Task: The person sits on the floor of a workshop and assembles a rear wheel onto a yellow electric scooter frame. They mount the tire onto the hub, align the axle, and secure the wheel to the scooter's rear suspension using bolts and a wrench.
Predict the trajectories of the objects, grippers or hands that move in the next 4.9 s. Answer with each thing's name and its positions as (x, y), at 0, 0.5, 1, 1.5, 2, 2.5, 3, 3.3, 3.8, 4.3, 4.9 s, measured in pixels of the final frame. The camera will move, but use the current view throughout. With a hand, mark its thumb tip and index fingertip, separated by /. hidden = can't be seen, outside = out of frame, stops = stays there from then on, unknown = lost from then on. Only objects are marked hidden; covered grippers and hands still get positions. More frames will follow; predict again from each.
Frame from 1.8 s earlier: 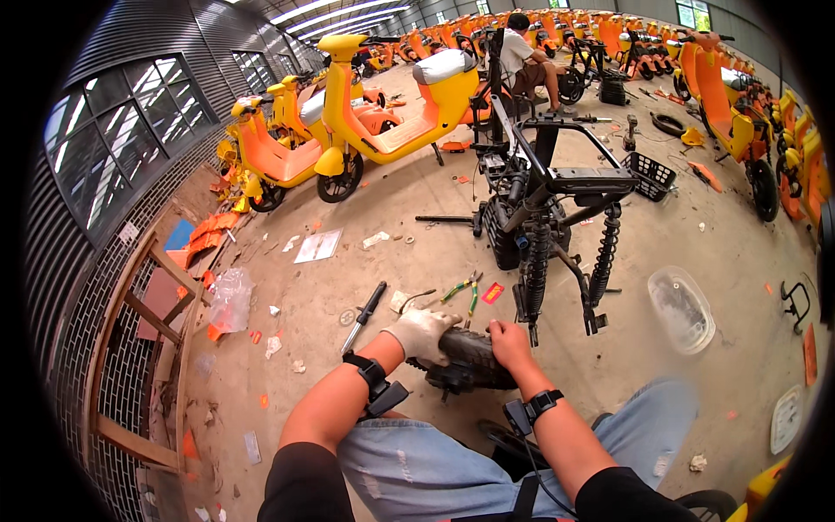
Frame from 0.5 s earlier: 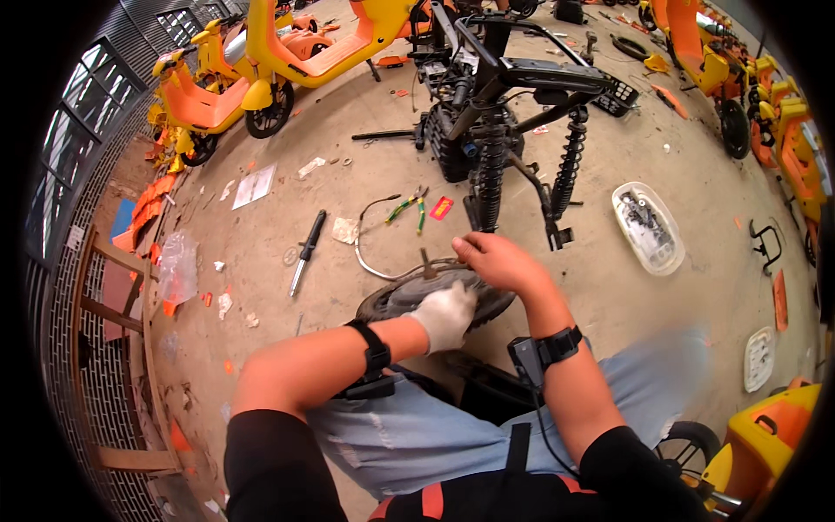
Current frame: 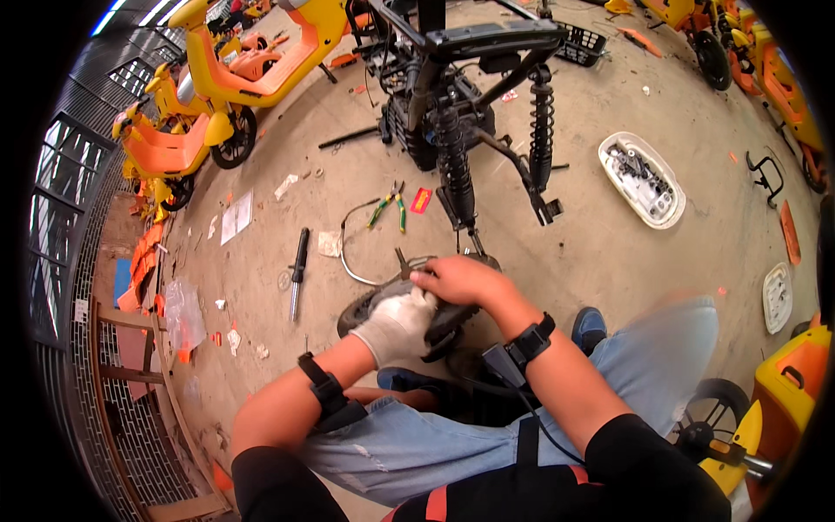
black scooter wheel with hub motor and cable: (420, 308) (385, 279) (378, 288) (444, 285) (443, 298) (435, 318) (466, 327) (517, 307) (551, 303) (546, 305) (571, 298)
left hand: (427, 338)/(428, 298) (362, 290)/(363, 249) (360, 287)/(369, 265) (500, 314)/(506, 304) (541, 337)/(552, 325) (505, 402)/(525, 396) (409, 313)/(434, 282) (468, 292)/(485, 256) (551, 313)/(567, 272) (560, 327)/(589, 278) (512, 303)/(518, 253)
right hand: (413, 277)/(430, 281) (387, 275)/(399, 256) (408, 323)/(412, 277) (493, 283)/(489, 251) (444, 324)/(419, 275) (431, 346)/(430, 298) (466, 349)/(468, 296) (550, 327)/(548, 275) (595, 334)/(593, 280) (594, 341)/(585, 269) (625, 329)/(626, 271)

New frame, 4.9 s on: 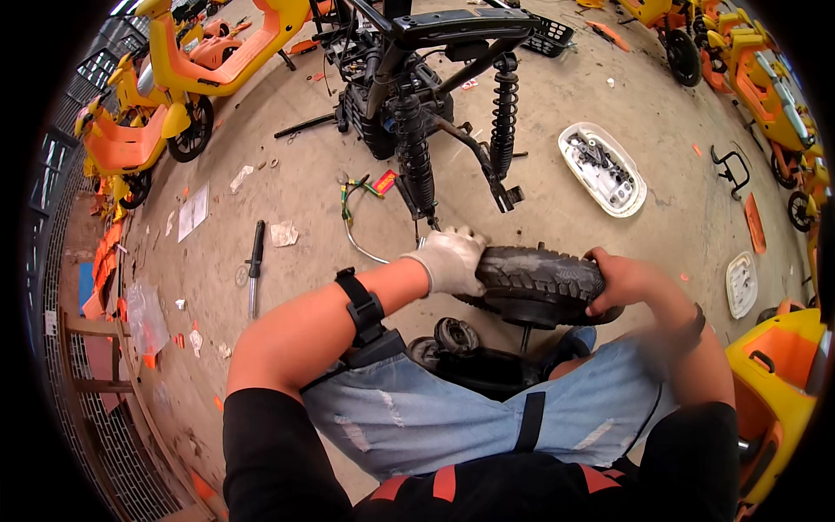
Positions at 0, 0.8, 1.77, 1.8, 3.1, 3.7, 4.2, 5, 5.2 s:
black scooter wheel with hub motor and cable: (535, 284) (541, 270) (519, 277) (520, 277) (517, 265) (508, 266) stops
round black drum brake plate: (455, 335) (455, 335) (459, 333) (459, 333) (456, 281) (447, 290) (452, 289) (476, 290) (475, 291)
left hand: (475, 290)/(480, 241) (446, 269)/(434, 252) (448, 336)/(433, 334) (447, 337)/(433, 334) (453, 294)/(432, 276) (457, 304)/(434, 287) (467, 301)/(443, 288) (468, 302)/(456, 266) (469, 296)/(451, 268)
right hand: (590, 314)/(589, 258) (571, 270)/(595, 249) (497, 258)/(530, 207) (496, 260)/(529, 209) (517, 257)/(544, 213) (503, 254)/(530, 207) stops

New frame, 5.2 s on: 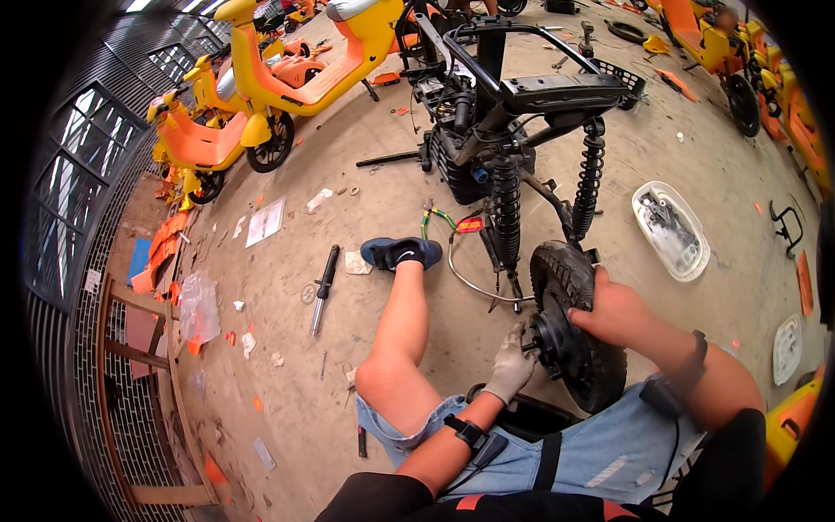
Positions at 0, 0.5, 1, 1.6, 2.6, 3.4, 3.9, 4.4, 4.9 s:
black scooter wheel with hub motor and cable: (574, 326) (579, 327) (577, 327) (577, 329) (577, 329) (575, 328) (573, 330) (580, 328) (557, 331)
round black drum brake plate: (543, 345) (548, 346) (543, 342) (544, 342) (543, 341) (543, 340) (543, 342) (545, 336) (526, 340)
left hand: (536, 349)/(522, 320) (538, 343)/(530, 339) (535, 336)/(535, 341) (537, 337)/(539, 346) (537, 342)/(530, 333) (535, 335)/(530, 322) (536, 337)/(535, 336) (539, 337)/(536, 337) (519, 337)/(525, 344)
right hand: (576, 315)/(606, 270) (575, 317)/(606, 271) (569, 319)/(601, 273) (570, 318)/(603, 274) (566, 321)/(600, 276) (563, 323)/(597, 275) (564, 314)/(595, 278) (576, 308)/(590, 294) (545, 310)/(567, 306)

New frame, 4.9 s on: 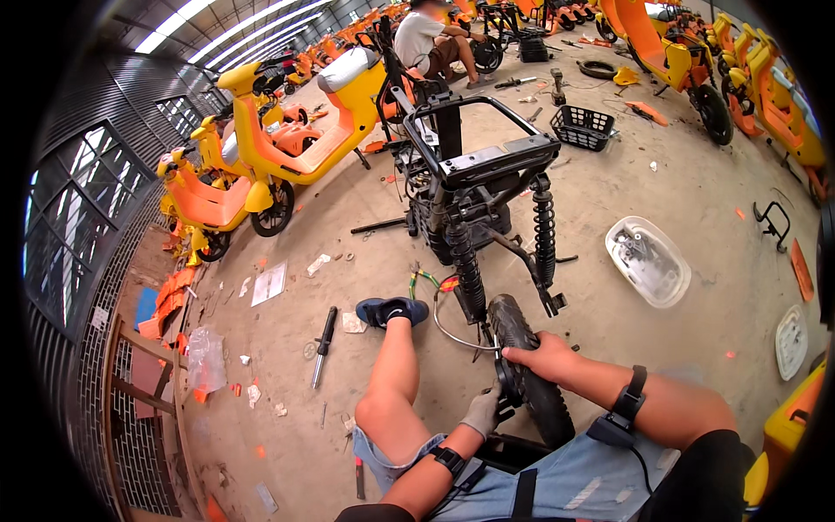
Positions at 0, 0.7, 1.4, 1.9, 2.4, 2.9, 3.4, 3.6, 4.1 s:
black scooter wheel with hub motor and cable: (528, 372) (542, 361) (538, 354) (524, 326) (526, 332) stops
round black drum brake plate: (505, 384) (517, 370) (513, 367) (502, 336) (507, 348) stops
left hand: (497, 381)/(505, 388) (505, 369)/(520, 386) (502, 357)/(533, 359) (507, 344)/(525, 340) (501, 344)/(515, 336) stops
right hand: (504, 353)/(533, 348) (523, 320)/(538, 338) (519, 312)/(529, 332) (500, 307)/(519, 316) (505, 316)/(521, 329) (515, 299)/(527, 319) (500, 298)/(520, 315) (500, 325)/(525, 307) (512, 326)/(526, 315)

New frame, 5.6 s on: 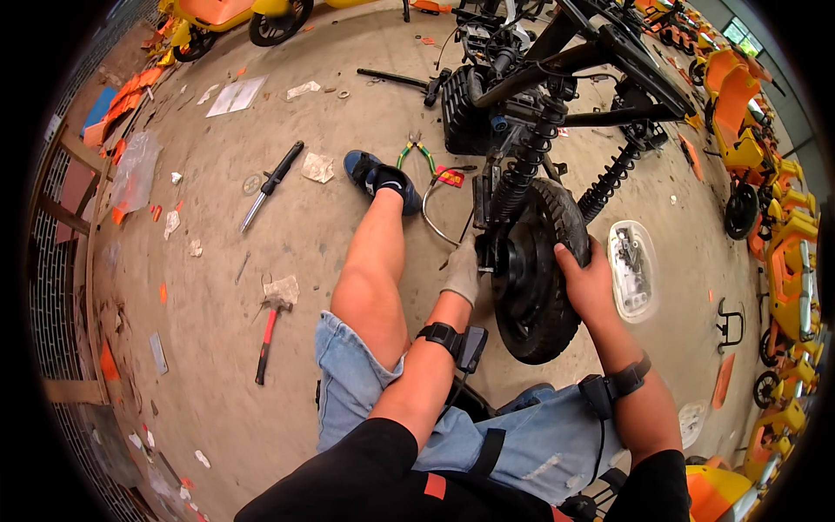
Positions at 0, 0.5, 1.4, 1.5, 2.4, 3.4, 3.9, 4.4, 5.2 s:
black scooter wheel with hub motor and cable: (538, 271) (540, 269) (527, 244) (525, 242) (541, 267) (559, 286) (580, 320) (569, 283) (566, 277)
round black drum brake plate: (500, 258) (497, 256) hidden hidden hidden (528, 273) hidden hidden hidden
left hand: (469, 235)/(483, 237) (465, 237)/(480, 237) (469, 234)/(480, 231) (467, 234)/(478, 232) (436, 185)/(435, 177) (559, 214)/(547, 193) (595, 264)/(591, 244) (572, 246)/(578, 224) (554, 294)/(562, 284)
right hand: (559, 247)/(580, 236) (565, 232)/(584, 232) (522, 221)/(558, 216) (516, 222)/(555, 215) (583, 192)/(569, 209) (633, 329)/(628, 312) unknown

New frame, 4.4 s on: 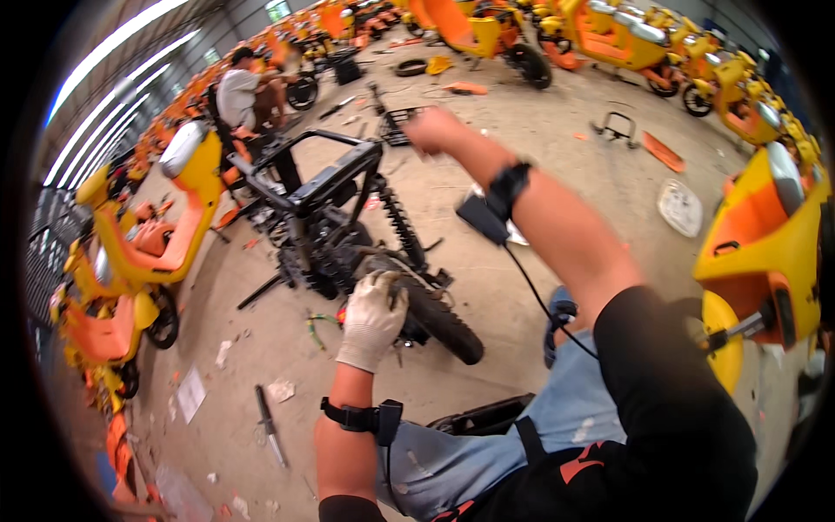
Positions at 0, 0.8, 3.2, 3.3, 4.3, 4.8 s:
left hand: (395, 294)/(387, 280) (438, 314)/(435, 303) (445, 307)/(438, 300) (445, 307)/(438, 301) (464, 304)/(454, 298) (456, 310)/(449, 303)
right hand: (402, 131)/(404, 132) (431, 271)/(422, 287) (436, 278)/(445, 280) (436, 278)/(446, 280) (434, 269)/(444, 271) (439, 272)/(447, 274)

